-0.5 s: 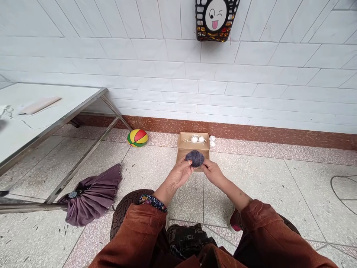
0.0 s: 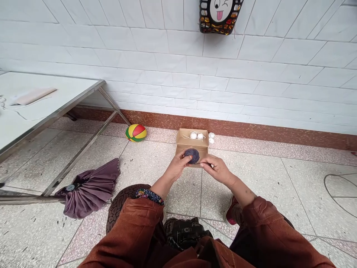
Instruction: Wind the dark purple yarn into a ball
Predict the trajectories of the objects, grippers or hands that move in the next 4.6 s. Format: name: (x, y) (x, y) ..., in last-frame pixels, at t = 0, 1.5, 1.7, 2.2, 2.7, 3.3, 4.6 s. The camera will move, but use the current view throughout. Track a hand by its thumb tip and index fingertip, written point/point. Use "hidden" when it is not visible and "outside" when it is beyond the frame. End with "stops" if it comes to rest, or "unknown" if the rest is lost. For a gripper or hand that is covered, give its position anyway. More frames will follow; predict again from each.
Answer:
large dark purple yarn ball: (191, 156) (198, 163) (200, 166) (193, 156) (196, 164) (189, 154) (189, 156)
left hand: (193, 157)/(194, 149) (199, 164)/(201, 158) (200, 166)/(203, 155) (191, 156)/(194, 150) (198, 167)/(199, 155) (191, 156)/(190, 148) (193, 158)/(191, 151)
right hand: (200, 164)/(199, 166) (200, 157)/(201, 160) (201, 154)/(203, 157) (198, 162)/(196, 162) (200, 157)/(199, 160) (192, 171)/(193, 175) (193, 169)/(192, 173)

